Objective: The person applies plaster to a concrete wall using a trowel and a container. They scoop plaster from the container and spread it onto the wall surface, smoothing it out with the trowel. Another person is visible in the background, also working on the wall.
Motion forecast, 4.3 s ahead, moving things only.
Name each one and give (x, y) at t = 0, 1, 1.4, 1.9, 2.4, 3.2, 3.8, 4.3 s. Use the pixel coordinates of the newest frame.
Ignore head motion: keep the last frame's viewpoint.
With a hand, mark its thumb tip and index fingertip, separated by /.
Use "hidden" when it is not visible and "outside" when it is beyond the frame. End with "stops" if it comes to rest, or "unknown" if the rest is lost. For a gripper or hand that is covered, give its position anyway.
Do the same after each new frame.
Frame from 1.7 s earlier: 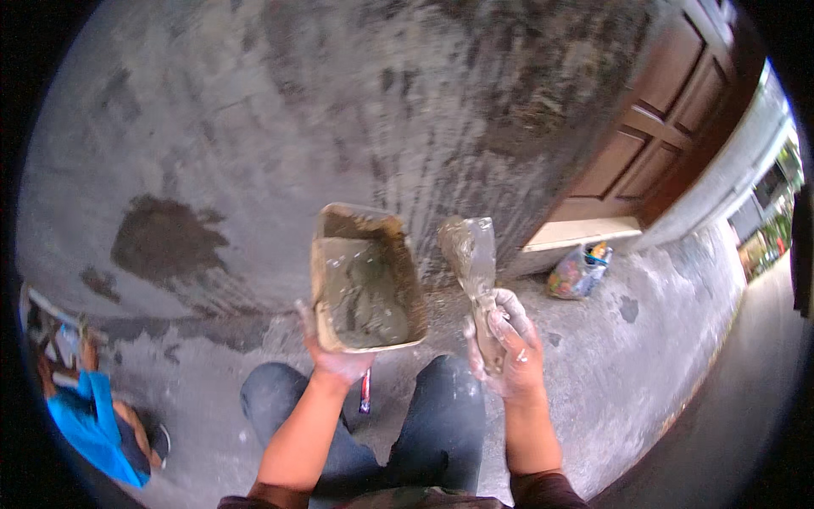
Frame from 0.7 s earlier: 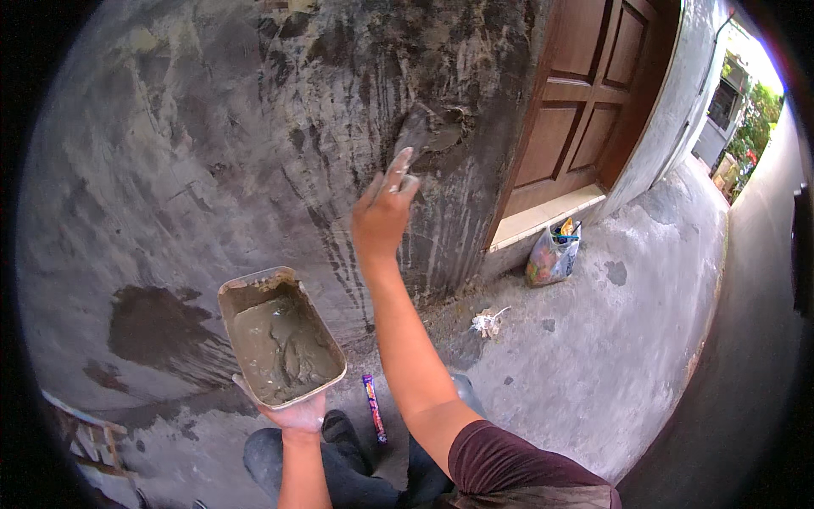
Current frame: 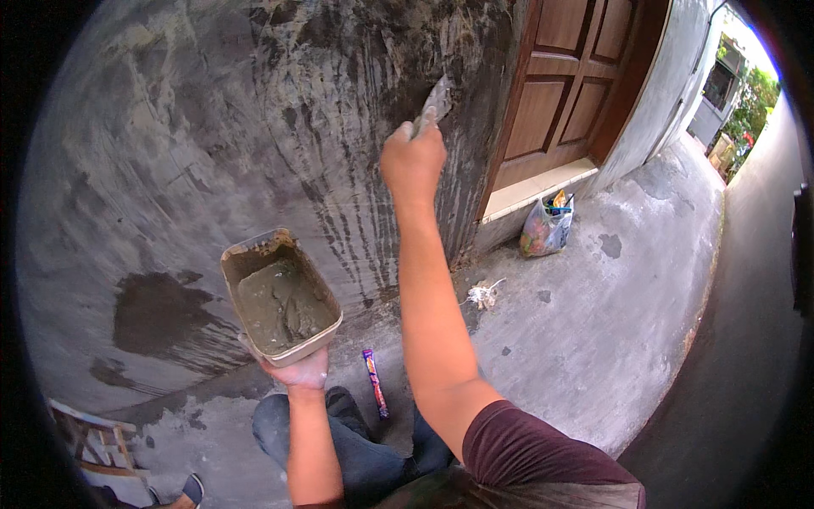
beige plastic plaster tub: (281, 298) (276, 299) (274, 296) (291, 306) (286, 313) (287, 304) (293, 320) (289, 324)
metal putty knife trowel: (432, 109) (414, 132) (367, 178) (454, 117) (480, 158) (400, 128) (431, 122) (459, 139)
left hand: (245, 341)/(263, 296) (241, 342)/(257, 296) (241, 337)/(258, 292) (254, 349)/(276, 304) (247, 354)/(269, 310) (255, 342)/(274, 298) (256, 359)/(281, 315) (260, 360)/(284, 320)
right hand: (405, 128)/(433, 112) (392, 150)/(392, 152) (397, 188)/(374, 181) (443, 154)/(458, 124) (477, 180)/(487, 157) (393, 158)/(392, 149) (425, 160)/(438, 127) (455, 178)/(466, 146)

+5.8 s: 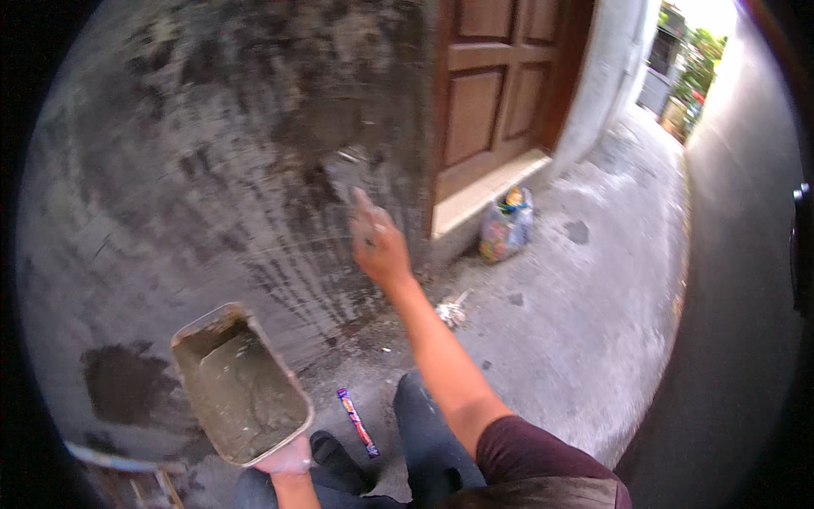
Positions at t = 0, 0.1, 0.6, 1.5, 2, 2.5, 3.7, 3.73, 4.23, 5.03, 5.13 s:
beige plastic plaster tub: (242, 386) (246, 382) (250, 391) (245, 396) (243, 399) (241, 398) (233, 400) stops
metal putty knife trowel: (351, 183) (365, 205) (352, 142) (370, 160) (364, 223) (343, 187) (384, 189) (387, 192) (350, 205) (358, 173) (365, 164)
left hand: (221, 421)/(242, 371) (222, 422)/(241, 371) (231, 422)/(250, 379) (226, 432)/(240, 382) (225, 433)/(241, 388) (225, 427)/(245, 382) (220, 435)/(242, 378) (220, 435)/(242, 378) (221, 433)/(243, 377) (214, 439)/(235, 382) (215, 437)/(237, 381)
right hand: (359, 226)/(361, 190) (373, 241)/(375, 208) (353, 187)/(358, 152) (366, 208)/(371, 176) (364, 255)/(368, 226) (345, 223)/(345, 195) (387, 220)/(389, 194) (390, 225)/(392, 199) (352, 231)/(356, 217) (365, 210)/(367, 183) (371, 205)/(375, 176)

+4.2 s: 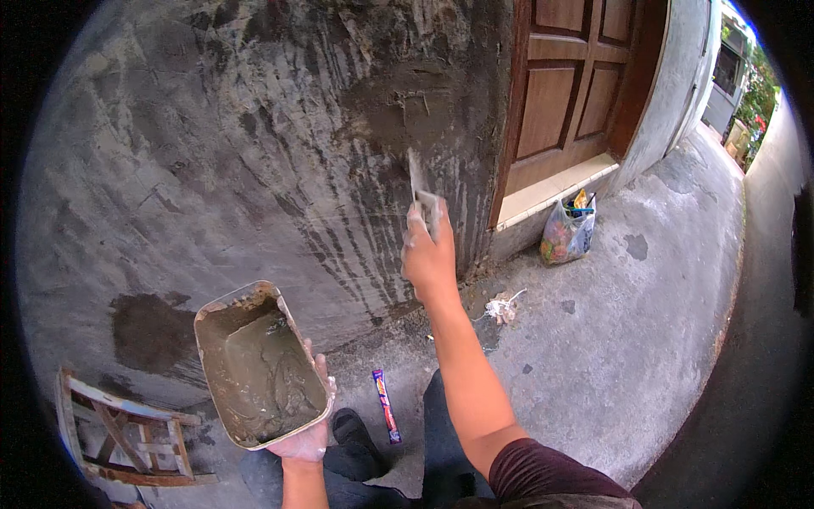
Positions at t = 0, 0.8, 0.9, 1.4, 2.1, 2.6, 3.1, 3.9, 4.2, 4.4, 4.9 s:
beige plastic plaster tub: (261, 365) (257, 369) (259, 368) (258, 367) (263, 368) (294, 353) (321, 329) (295, 329) (286, 331) (279, 332) (286, 328)
metal putty knife trowel: (418, 182) (431, 150) (439, 139) (419, 186) (422, 169) (444, 253) (396, 297) (466, 290) (416, 340) (404, 338) (390, 328)
left hand: (243, 398)/(279, 345) (235, 403)/(269, 348) (236, 402)/(271, 348) (238, 402)/(273, 347) (242, 400)/(279, 347) (254, 385)/(285, 340) (275, 371)/(315, 326) (256, 385)/(290, 332) (265, 399)/(279, 343) (280, 407)/(280, 347) (295, 406)/(291, 356)
right hand: (418, 209)/(423, 195) (434, 189)/(439, 160) (442, 184)/(448, 154) (427, 221)/(430, 197) (421, 206)/(426, 181) (456, 302)/(452, 267) (414, 350)/(405, 313) (491, 345)/(482, 308) (471, 365)/(457, 344) (451, 361)/(452, 358) (425, 378)/(422, 351)

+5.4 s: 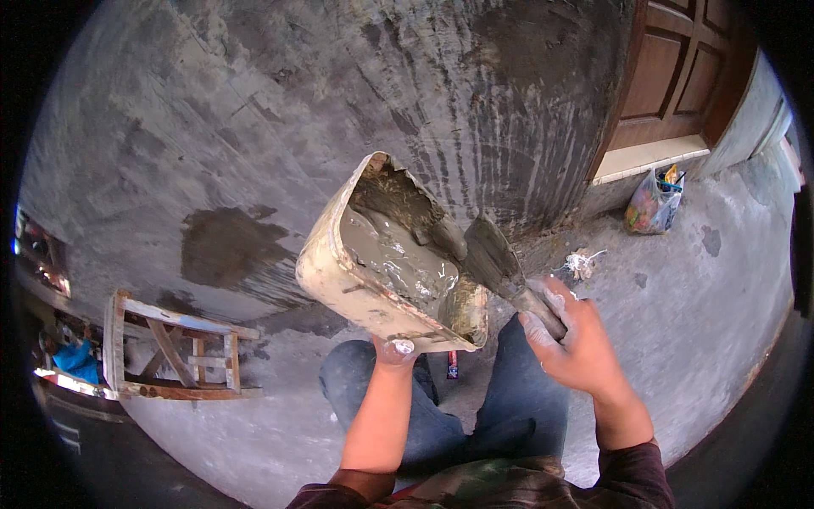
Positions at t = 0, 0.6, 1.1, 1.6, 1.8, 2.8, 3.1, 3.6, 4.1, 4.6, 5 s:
beige plastic plaster tub: (392, 257) (420, 260) (445, 268) (454, 260) (449, 249) (417, 250) (420, 252) (425, 250) (404, 237) (402, 240) (412, 238)
metal putty knife trowel: (501, 270) (501, 274) (510, 277) (511, 283) (525, 264) (543, 49) (532, 81) (594, 51) (502, 47) (601, 68) (597, 60)
left hand: (384, 335)/(384, 282) (391, 336)/(404, 278) (394, 322)/(420, 275) (391, 296)/(428, 265) (388, 281)/(429, 249) (359, 281)/(400, 240) (361, 286)/(400, 245) (369, 282)/(409, 242) (358, 268)/(394, 228) (351, 269)/(387, 231) (365, 266)/(401, 230)
right hand: (528, 328)/(535, 284) (540, 318)/(538, 277) (546, 317)/(549, 277) (535, 324)/(533, 308) (552, 301)/(541, 289) (527, 92)/(546, 61) (523, 129)/(537, 95) (582, 79)/(595, 59) (465, 71)/(499, 55) (618, 89)/(608, 72) (594, 71)/(588, 71)

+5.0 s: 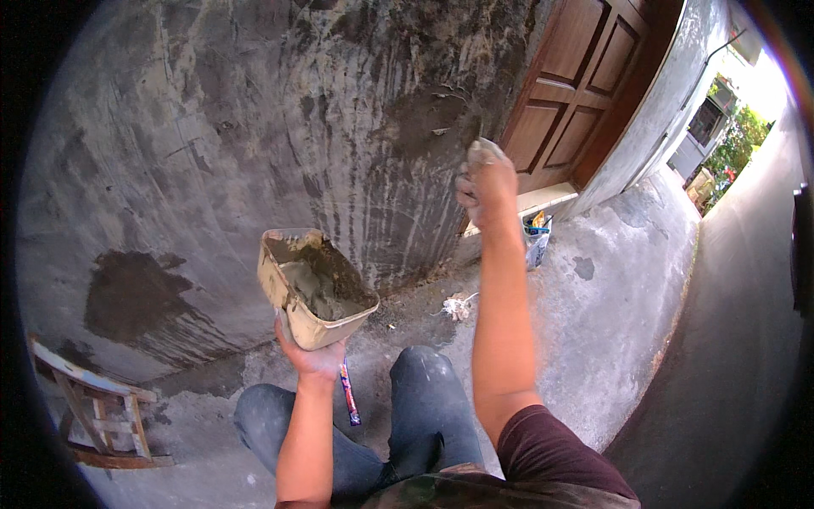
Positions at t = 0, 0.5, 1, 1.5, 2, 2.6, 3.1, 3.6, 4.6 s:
beige plastic plaster tub: (314, 289) (315, 287) (317, 286) (308, 290) (309, 288) (318, 290) (321, 277) (320, 285) (340, 297)
metal putty knife trowel: (478, 137) (393, 140) (431, 152) (483, 129) (376, 123) (499, 140) (410, 238) (422, 302) (401, 294)
left hand: (274, 314)/(302, 282) (280, 312)/(309, 278) (277, 310)/(304, 279) (267, 317)/(294, 283) (271, 311)/(297, 278) (275, 316)/(305, 283) (275, 318)/(317, 278) (275, 314)/(311, 275) (295, 332)/(325, 299)
right hand: (474, 146)/(470, 146) (348, 157)/(397, 145) (396, 160)/(409, 153) (458, 138)/(464, 131) (347, 147)/(374, 121) (515, 156)/(504, 141) (444, 278)/(423, 256) (470, 319)/(440, 304) (450, 285)/(419, 271)

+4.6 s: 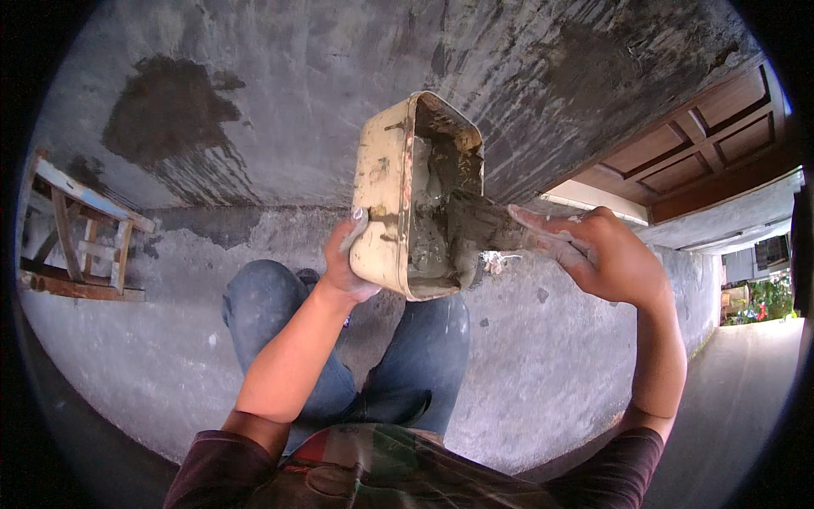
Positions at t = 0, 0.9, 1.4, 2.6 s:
beige plastic plaster tub: (417, 196) (408, 181) (396, 183) (368, 158)
metal putty knife trowel: (496, 229) (464, 244) (607, 126) (579, 62)
left hand: (346, 213)/(397, 190) (357, 197)/(396, 181) (321, 196)/(376, 165) (304, 180)/(354, 146)
right hand: (554, 249)/(529, 215) (506, 286)/(486, 252) (578, 142)/(610, 135) (531, 47)/(571, 66)

